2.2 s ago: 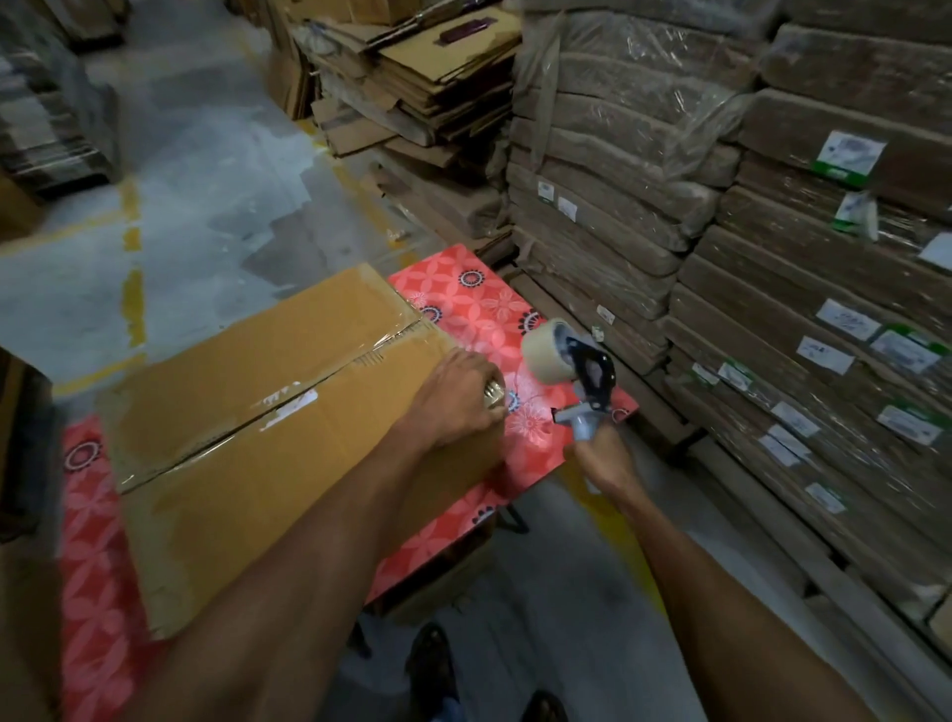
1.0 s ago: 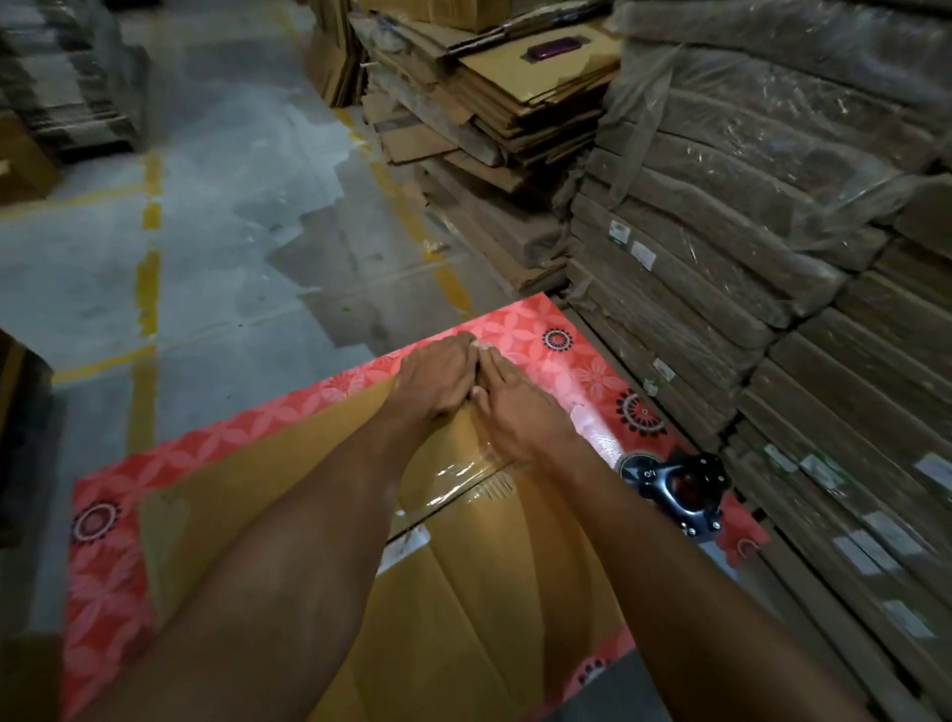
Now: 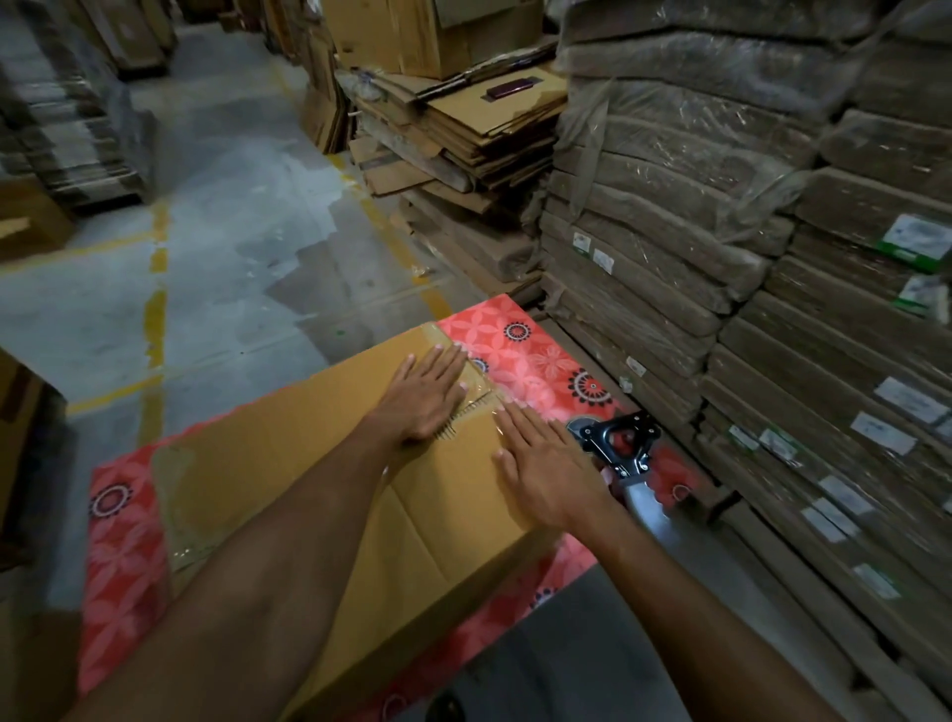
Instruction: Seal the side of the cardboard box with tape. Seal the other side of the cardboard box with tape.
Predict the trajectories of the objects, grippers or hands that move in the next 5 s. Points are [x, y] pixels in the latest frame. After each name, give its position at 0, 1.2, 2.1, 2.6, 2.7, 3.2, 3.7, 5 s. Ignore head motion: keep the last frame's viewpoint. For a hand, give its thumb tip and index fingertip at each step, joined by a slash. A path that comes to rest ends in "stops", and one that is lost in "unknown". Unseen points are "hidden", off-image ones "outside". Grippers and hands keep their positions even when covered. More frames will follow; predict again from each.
brown cardboard box: [350, 499] [338, 502] [371, 494] [377, 527] [364, 533] [363, 527] [364, 497] [399, 500]
handheld tape dispenser: [620, 450] [620, 450] [620, 450] [620, 450] [620, 450] [620, 450] [616, 447] [551, 325]
left hand: [463, 380]/[461, 346] [355, 394]/[337, 359] [325, 519]/[298, 531] [440, 531]/[404, 479] [440, 529]/[396, 487] [505, 471]/[503, 423] [527, 402]/[514, 414] [479, 364]/[481, 355]
right hand: [501, 448]/[501, 404] [465, 509]/[555, 490] [478, 468]/[474, 450] [480, 671]/[434, 580] [492, 662]/[438, 580] [495, 471]/[499, 424] [615, 472]/[634, 465] [547, 391]/[552, 385]

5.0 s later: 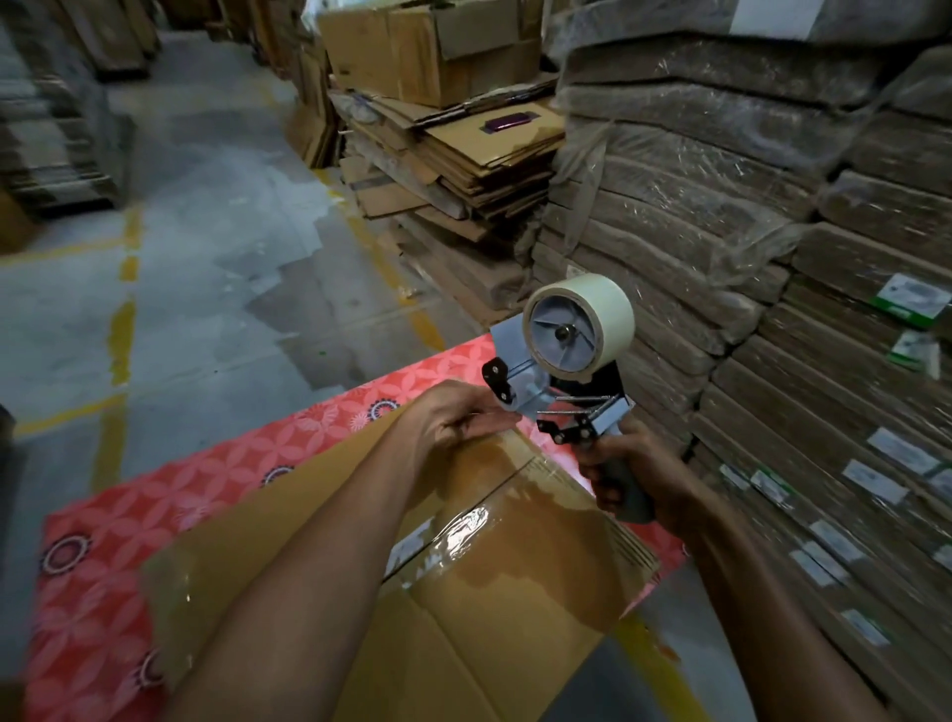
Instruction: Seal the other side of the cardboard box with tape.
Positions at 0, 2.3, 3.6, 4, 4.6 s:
brown cardboard box: [409, 573] [389, 575] [384, 586] [390, 581] [392, 588]
handheld tape dispenser: [573, 380] [567, 438] [624, 487] [665, 517] [719, 597]
left hand: [496, 418]/[500, 411] [468, 371]/[447, 369] [522, 436]/[483, 385] [557, 473]/[523, 412] [588, 468]/[549, 428]
right hand: [581, 463]/[583, 453] [610, 520]/[612, 523] [701, 607]/[709, 606] [740, 659]/[752, 657] outside

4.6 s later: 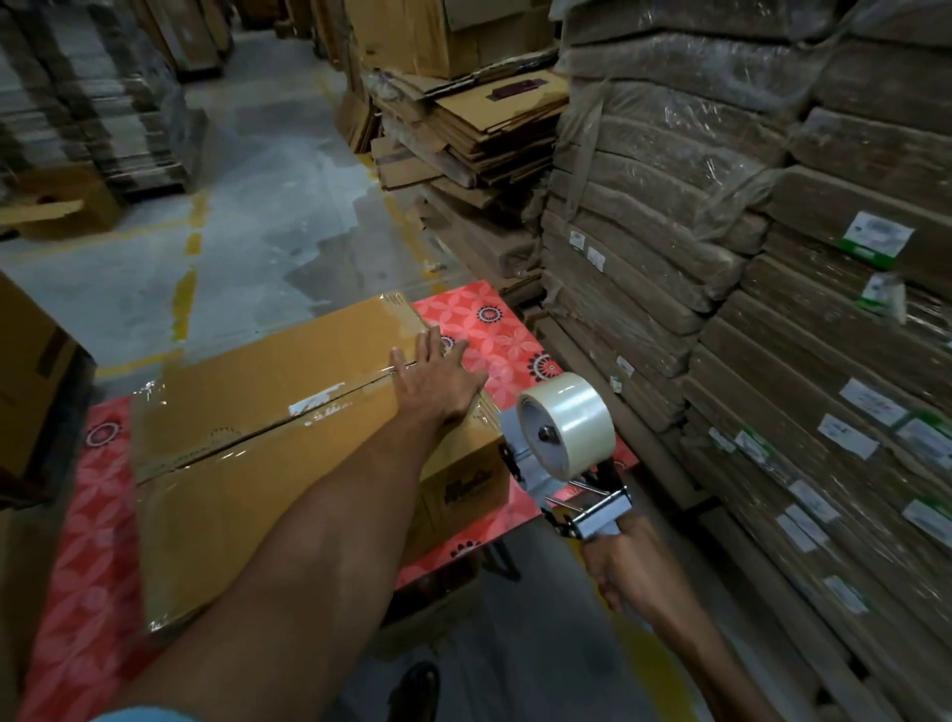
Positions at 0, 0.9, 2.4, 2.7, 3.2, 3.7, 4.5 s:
handheld tape dispenser: [568, 462] [574, 435] [554, 416] stops
left hand: [487, 365]/[465, 335] [524, 433]/[512, 414] [386, 294]/[393, 290] [405, 314]/[403, 287] [415, 339]/[418, 308] [441, 362]/[441, 330] [277, 447]/[269, 411]
right hand: [597, 566]/[602, 564] [572, 504]/[570, 513] [394, 331]/[404, 306] [407, 352]/[418, 323] [430, 395]/[445, 360] [447, 419]/[466, 379] [295, 443]/[288, 413]

